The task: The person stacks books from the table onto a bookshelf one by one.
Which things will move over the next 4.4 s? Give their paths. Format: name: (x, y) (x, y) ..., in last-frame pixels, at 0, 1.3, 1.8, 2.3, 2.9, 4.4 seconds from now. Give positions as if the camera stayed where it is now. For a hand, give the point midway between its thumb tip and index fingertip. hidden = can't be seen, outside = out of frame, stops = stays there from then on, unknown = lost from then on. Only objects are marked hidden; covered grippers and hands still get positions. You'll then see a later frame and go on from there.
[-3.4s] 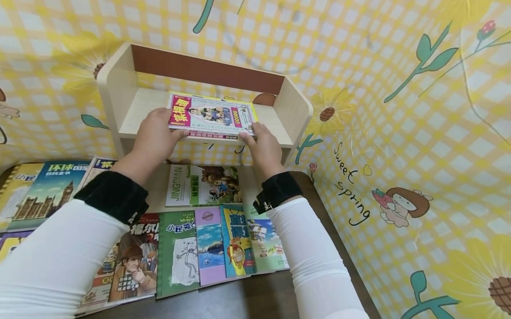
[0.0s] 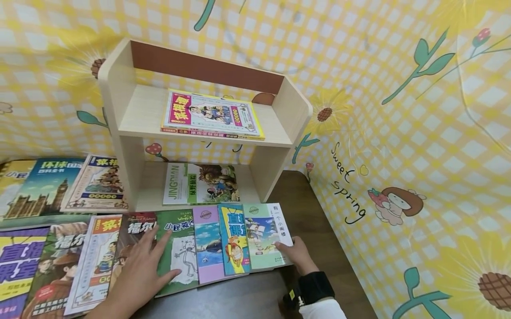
light green and white book: (268, 235) (210, 255) (205, 259) (202, 246) (195, 218) (200, 202)
left hand: (170, 249) (167, 243) (165, 249) (163, 242) (154, 227) (168, 207)
right hand: (273, 239) (228, 238) (222, 239) (226, 218) (221, 209) (215, 207)

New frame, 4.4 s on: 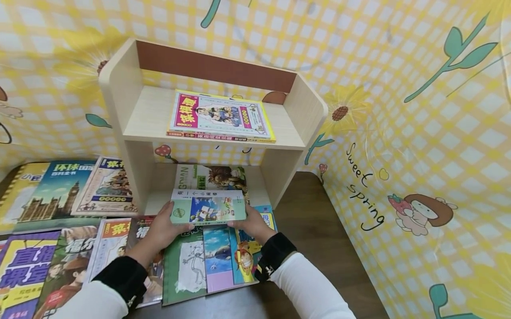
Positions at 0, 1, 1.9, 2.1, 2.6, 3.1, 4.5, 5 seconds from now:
light green and white book: (208, 207) (207, 195) (209, 187) (209, 187) (208, 187) (208, 187) (204, 194) (204, 194)
blue and yellow cartoon book: (248, 252) (248, 252) (248, 252) (248, 252) (248, 252) (248, 252) (256, 244) (255, 243)
left hand: (176, 210) (179, 204) (181, 196) (181, 195) (181, 195) (181, 196) (165, 265) (167, 271)
right hand: (224, 211) (230, 205) (231, 199) (231, 198) (232, 198) (233, 199) (268, 243) (260, 242)

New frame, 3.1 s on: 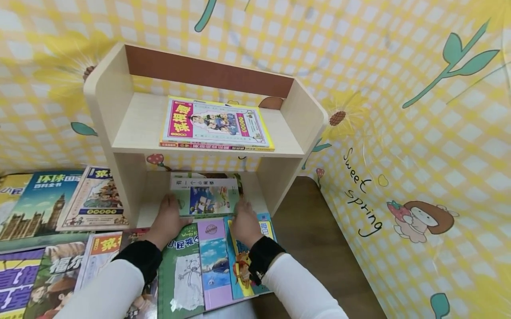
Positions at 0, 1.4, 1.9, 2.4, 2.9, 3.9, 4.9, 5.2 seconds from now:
blue and yellow cartoon book: (242, 262) (255, 255) (253, 253) (251, 257) (249, 254) (246, 262) (213, 291) (209, 280)
left hand: (175, 205) (160, 282) (161, 289) (164, 288) (164, 287) (163, 273) (165, 279) (163, 275)
right hand: (230, 208) (267, 252) (258, 251) (250, 259) (250, 256) (256, 247) (224, 259) (220, 247)

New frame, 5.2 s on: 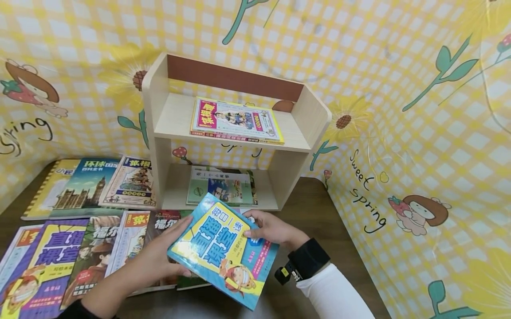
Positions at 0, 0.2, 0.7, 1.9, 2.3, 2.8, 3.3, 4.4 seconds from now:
blue and yellow cartoon book: (224, 251) (221, 246) (220, 233) (222, 166) (231, 143) (230, 135) (232, 124) (236, 115)
left hand: (187, 240) (184, 237) (180, 230) (176, 179) (190, 152) (196, 141) (202, 131) (208, 124)
right hand: (233, 226) (231, 222) (237, 206) (260, 178) (264, 160) (262, 152) (260, 142) (259, 131)

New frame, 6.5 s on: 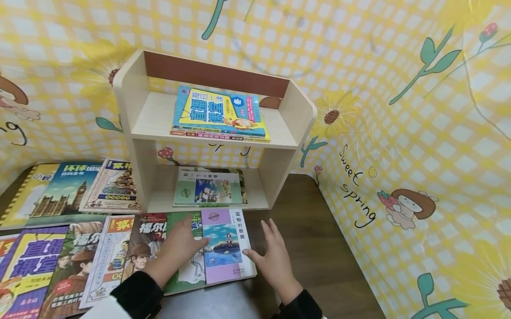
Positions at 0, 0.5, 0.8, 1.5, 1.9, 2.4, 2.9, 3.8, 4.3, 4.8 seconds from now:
lilac book with sea picture: (228, 245) (229, 244) (229, 244) (221, 243) (208, 242) (197, 230) (195, 229) (201, 242) (205, 242) (204, 234)
left hand: (191, 226) (206, 237) (208, 237) (197, 228) (186, 223) (166, 217) (162, 219) (159, 229) (165, 232) (164, 230)
right hand: (246, 233) (251, 241) (251, 243) (251, 241) (234, 232) (211, 238) (217, 235) (230, 235) (233, 230) (233, 217)

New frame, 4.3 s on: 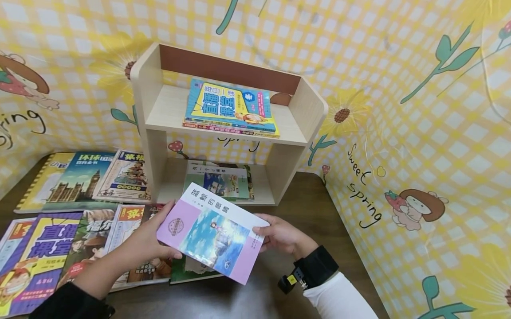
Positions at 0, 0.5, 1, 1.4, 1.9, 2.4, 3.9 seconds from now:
lilac book with sea picture: (213, 233) (213, 226) (211, 211) (209, 202) (208, 199) (214, 199) (217, 183)
left hand: (174, 222) (173, 221) (171, 215) (171, 207) (175, 202) (186, 199) (190, 186)
right hand: (241, 224) (240, 212) (245, 197) (234, 201) (230, 203) (229, 206) (233, 191)

